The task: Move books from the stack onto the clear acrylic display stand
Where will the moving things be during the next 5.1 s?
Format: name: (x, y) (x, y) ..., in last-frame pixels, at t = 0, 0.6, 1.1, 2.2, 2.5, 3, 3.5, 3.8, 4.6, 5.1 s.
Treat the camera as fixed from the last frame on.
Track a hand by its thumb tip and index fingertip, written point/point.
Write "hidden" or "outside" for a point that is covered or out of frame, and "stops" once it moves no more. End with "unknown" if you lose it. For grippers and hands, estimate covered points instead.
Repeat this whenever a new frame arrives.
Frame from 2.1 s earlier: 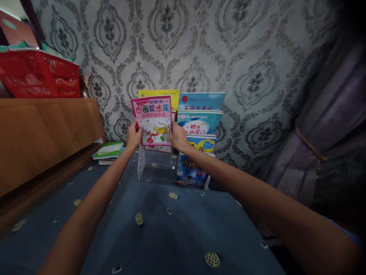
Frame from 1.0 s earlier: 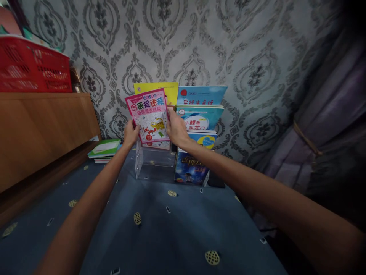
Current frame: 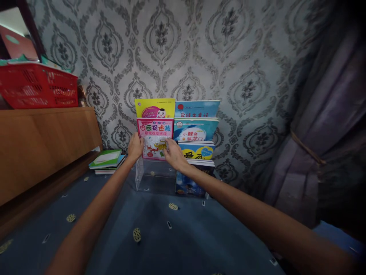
right hand: (165, 150)/(162, 139) (163, 150)/(160, 140) (162, 151)/(157, 141) (162, 153)/(158, 144) (162, 153)/(157, 144) (164, 151)/(159, 141) (164, 149)/(159, 140) (163, 150)/(158, 141) (163, 150)/(158, 141) (172, 144)/(164, 137)

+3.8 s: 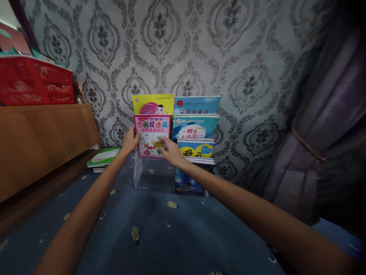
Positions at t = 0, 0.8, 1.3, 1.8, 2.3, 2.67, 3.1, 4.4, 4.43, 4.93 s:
left hand: (137, 134)/(138, 132) (137, 130)/(138, 134) (136, 130)/(138, 134) (137, 129)/(138, 135) (138, 132)/(137, 135) (138, 133)/(138, 135) (137, 136)/(137, 136) (108, 167)/(109, 161) (107, 167)/(109, 162) (106, 172)/(109, 170)
right hand: (161, 148)/(156, 139) (161, 148)/(156, 139) (170, 141)/(163, 134) (170, 161)/(163, 156) (170, 184)/(164, 179) (168, 193)/(163, 190) (165, 201)/(161, 198) (165, 203)/(161, 202) stops

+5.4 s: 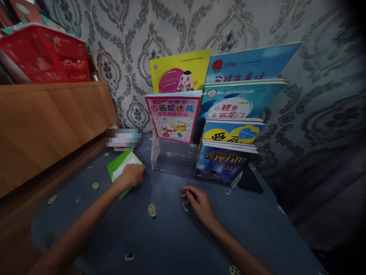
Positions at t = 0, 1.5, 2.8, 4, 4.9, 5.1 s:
green picture puzzle book: (125, 172) (194, 220) (198, 222) (194, 226) (191, 224) (191, 222)
left hand: (144, 176)/(142, 177) (171, 199)/(172, 198) (180, 203)/(181, 195) (174, 200)/(178, 195) (169, 196)/(174, 194) (168, 196)/(172, 194)
right hand: (185, 191)/(180, 190) (177, 208)/(171, 198) (207, 210)/(203, 195) (207, 208)/(202, 195) stops

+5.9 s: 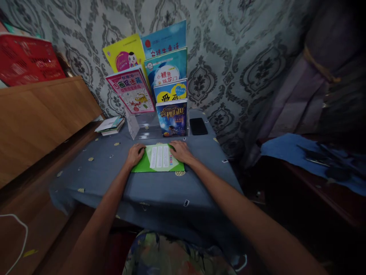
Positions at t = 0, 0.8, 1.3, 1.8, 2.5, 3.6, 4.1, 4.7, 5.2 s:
left hand: (143, 149)/(147, 148) (147, 150)/(150, 148) (153, 156)/(156, 152) (143, 150)/(149, 148) (130, 166)/(135, 162) (132, 171)/(137, 166) (139, 157)/(142, 154) (143, 151)/(147, 147) (144, 150)/(147, 146)
right hand: (170, 148)/(167, 145) (171, 148)/(168, 146) (171, 149)/(168, 145) (170, 149)/(167, 147) (140, 164)/(135, 164) (140, 152)/(132, 150) (143, 149)/(134, 147) (152, 149)/(146, 145) (172, 147)/(167, 141)

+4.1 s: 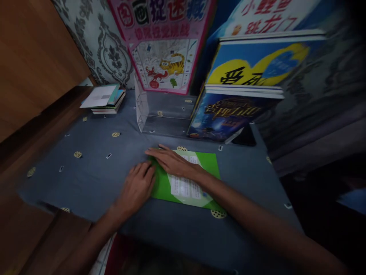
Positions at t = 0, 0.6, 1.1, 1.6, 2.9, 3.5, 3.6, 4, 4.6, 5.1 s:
green picture puzzle book: (186, 179) (183, 177) (185, 179) (187, 178) (187, 175) (190, 181) (195, 181) (194, 186) (188, 176) (187, 179)
left hand: (153, 175)/(157, 169) (157, 161)/(162, 153) (159, 160)/(162, 152) (194, 161)/(197, 153) (215, 204)/(219, 193) (212, 156)/(202, 166) (209, 147)/(198, 154) (177, 134)/(169, 139) (164, 146)/(165, 143) (165, 147)/(171, 145)
right hand: (156, 158)/(143, 153) (171, 162)/(162, 151) (205, 166)/(196, 152) (225, 159)/(213, 148) (217, 165)/(204, 161) (260, 160)/(223, 169) (264, 168)/(226, 164) (228, 194)/(208, 188) (209, 180)/(202, 166) (213, 169)/(215, 170)

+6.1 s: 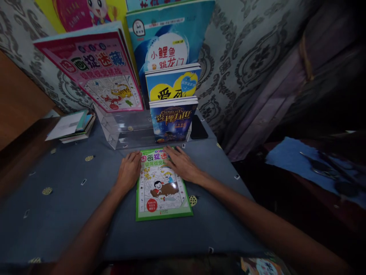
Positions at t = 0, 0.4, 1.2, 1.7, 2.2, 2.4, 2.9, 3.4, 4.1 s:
left hand: (140, 160)/(143, 155) (147, 159)/(150, 154) (167, 164)/(180, 161) (175, 182)/(186, 182) (172, 207)/(194, 212) (175, 209)/(194, 211) (156, 171)/(162, 161) (152, 167)/(158, 159) (152, 167)/(157, 159)
right hand: (164, 161)/(160, 150) (177, 143)/(172, 140) (176, 146)/(169, 144) (173, 152)/(166, 147) (172, 153)/(166, 148) (172, 154)/(165, 149) (171, 160)/(164, 153) (156, 188)/(149, 181) (163, 240)/(151, 213)

